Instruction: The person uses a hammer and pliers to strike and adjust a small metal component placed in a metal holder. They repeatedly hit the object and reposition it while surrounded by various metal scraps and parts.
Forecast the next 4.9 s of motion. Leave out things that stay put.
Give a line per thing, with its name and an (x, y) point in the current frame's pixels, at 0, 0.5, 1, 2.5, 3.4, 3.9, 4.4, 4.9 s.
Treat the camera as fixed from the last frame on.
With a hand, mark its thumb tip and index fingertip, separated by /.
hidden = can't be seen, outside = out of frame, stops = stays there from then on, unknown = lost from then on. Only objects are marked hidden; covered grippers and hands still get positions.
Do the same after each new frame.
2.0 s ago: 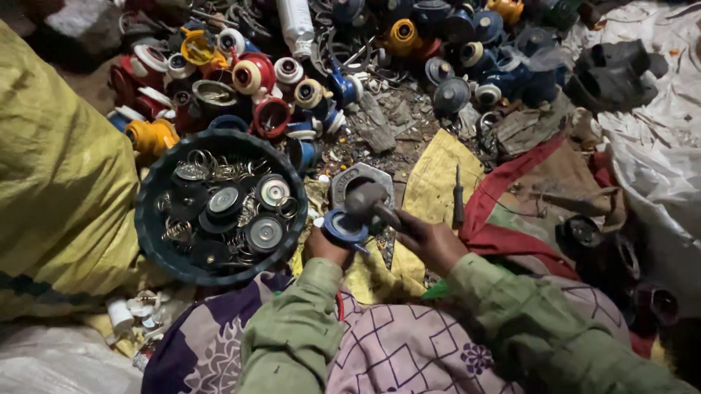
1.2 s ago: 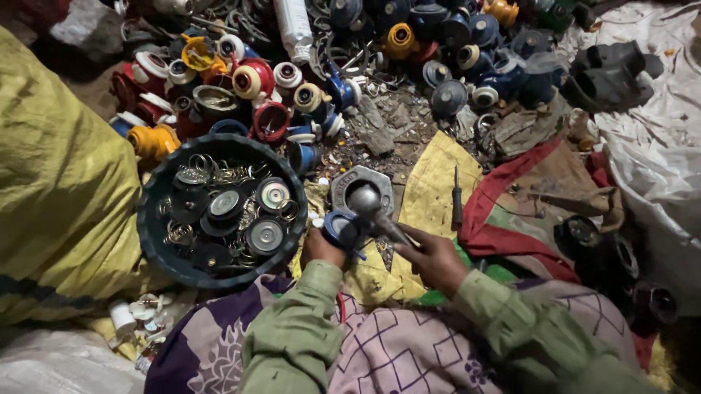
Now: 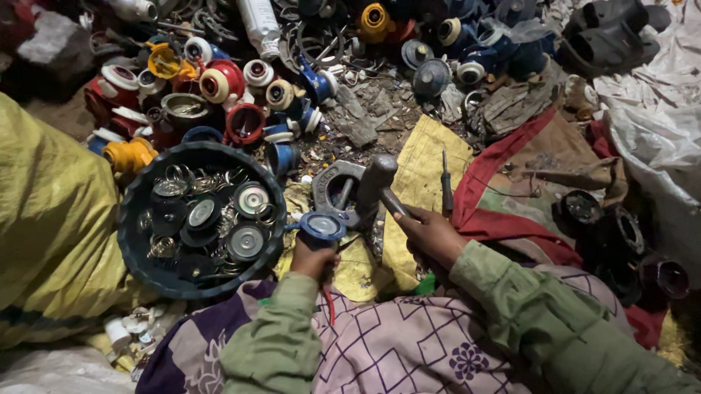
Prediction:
metal hammer: (384, 193) (366, 197) (350, 210) (358, 202) (387, 189) stops
left hand: (330, 248)/(325, 230) (341, 241)/(321, 225) (344, 242)/(332, 233) (344, 245)/(329, 231) (324, 262)/(309, 237) (327, 268)/(333, 250) (345, 256)/(317, 224) (335, 255)/(327, 226)
right hand: (398, 216)/(394, 209) (381, 230)/(384, 207) (369, 232)/(370, 205) (379, 230)/(378, 217) (397, 214)/(396, 209) stops

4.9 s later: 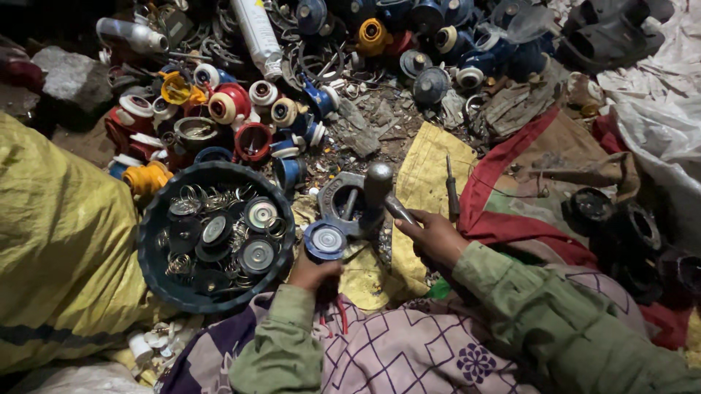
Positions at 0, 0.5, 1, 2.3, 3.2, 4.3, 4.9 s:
metal hammer: (387, 199) (384, 199) (383, 199) (382, 215) (349, 226) (369, 208) (371, 203)
blue gas regulator with metal disc: (325, 241) (334, 251) (337, 241) (343, 241) (338, 246) (323, 250) (322, 242)
left hand: (344, 265)/(335, 237) (327, 270)/(336, 250) (343, 268)/(318, 237) (354, 263)/(339, 255) (351, 265)/(333, 260) (341, 264)/(301, 255) (347, 257)/(316, 249)
right hand: (398, 223)/(398, 215) (396, 222)/(395, 214) (395, 225)/(397, 217) (396, 247)/(410, 241) (367, 251)/(395, 258) (384, 224)/(402, 251) (384, 220)/(398, 249)

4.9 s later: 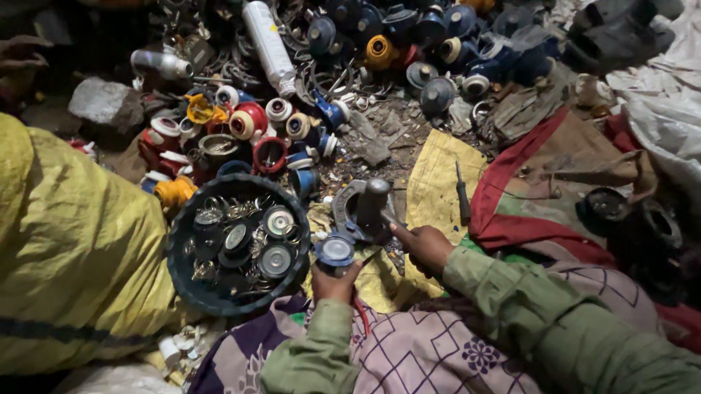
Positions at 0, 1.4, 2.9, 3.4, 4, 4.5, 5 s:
metal hammer: (379, 212) (380, 215) (357, 246) (371, 232) (375, 216) (353, 241) (413, 197)
left hand: (359, 265)/(330, 259) (366, 269)/(317, 261) (364, 264)/(334, 252) (363, 268)/(321, 256) (359, 272)/(329, 262) (355, 279)/(334, 267) (352, 279)/(339, 256)
right hand: (392, 228)/(407, 256) (391, 230)/(408, 258) (378, 262)/(399, 258) (384, 261)/(395, 253) (386, 246)/(405, 253) (371, 258)/(390, 264) (406, 228)/(425, 242)

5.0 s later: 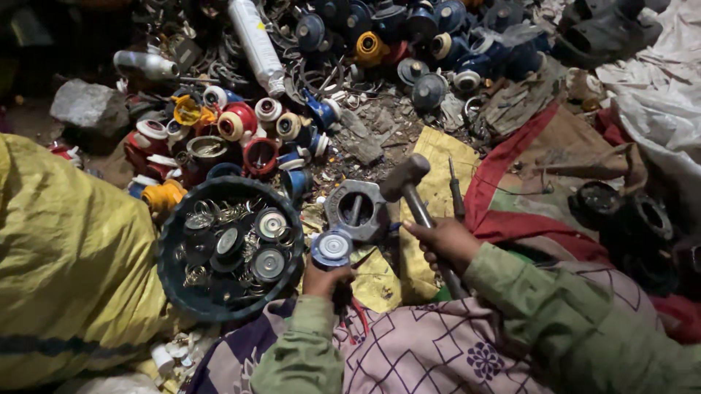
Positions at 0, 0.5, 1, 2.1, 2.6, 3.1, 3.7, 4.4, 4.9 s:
metal hammer: (411, 192) (367, 217) (372, 201) (413, 197) (416, 205) (414, 203) (417, 208) (392, 202) (393, 200)
blue gas regulator with metal disc: (332, 248) (336, 246) (339, 247) (362, 263) (361, 267) (357, 255) (345, 253) (354, 246) (347, 245)
left hand: (348, 274)/(335, 251) (352, 260)/(349, 257) (353, 263)/(351, 260) (341, 263)/(340, 248) (360, 283)/(348, 247) (336, 258)/(339, 245) (321, 246)/(329, 257) (330, 246)/(340, 260) (336, 261)/(324, 247)
right hand: (404, 223)/(423, 238) (385, 247)/(404, 247) (388, 232)/(406, 248) (418, 235)/(435, 237) (417, 239)/(437, 234) (417, 240)/(437, 234) (437, 237)/(443, 231) (401, 229)/(412, 240) (398, 220)/(407, 246)

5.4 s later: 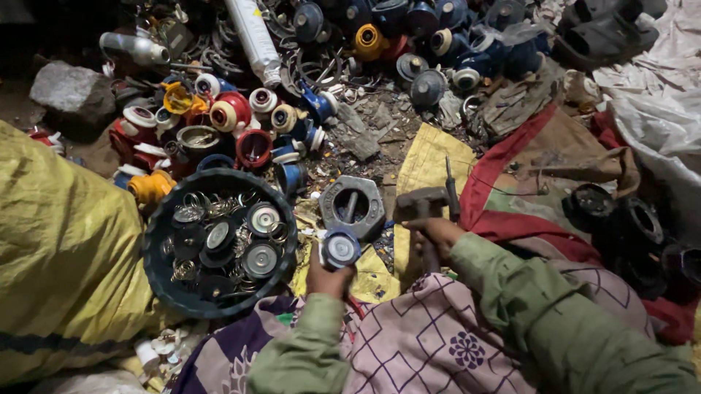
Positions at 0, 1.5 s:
left hand: (349, 267)/(318, 241) (139, 329)/(122, 319)
right hand: (408, 223)/(420, 231) (393, 217)/(402, 223)

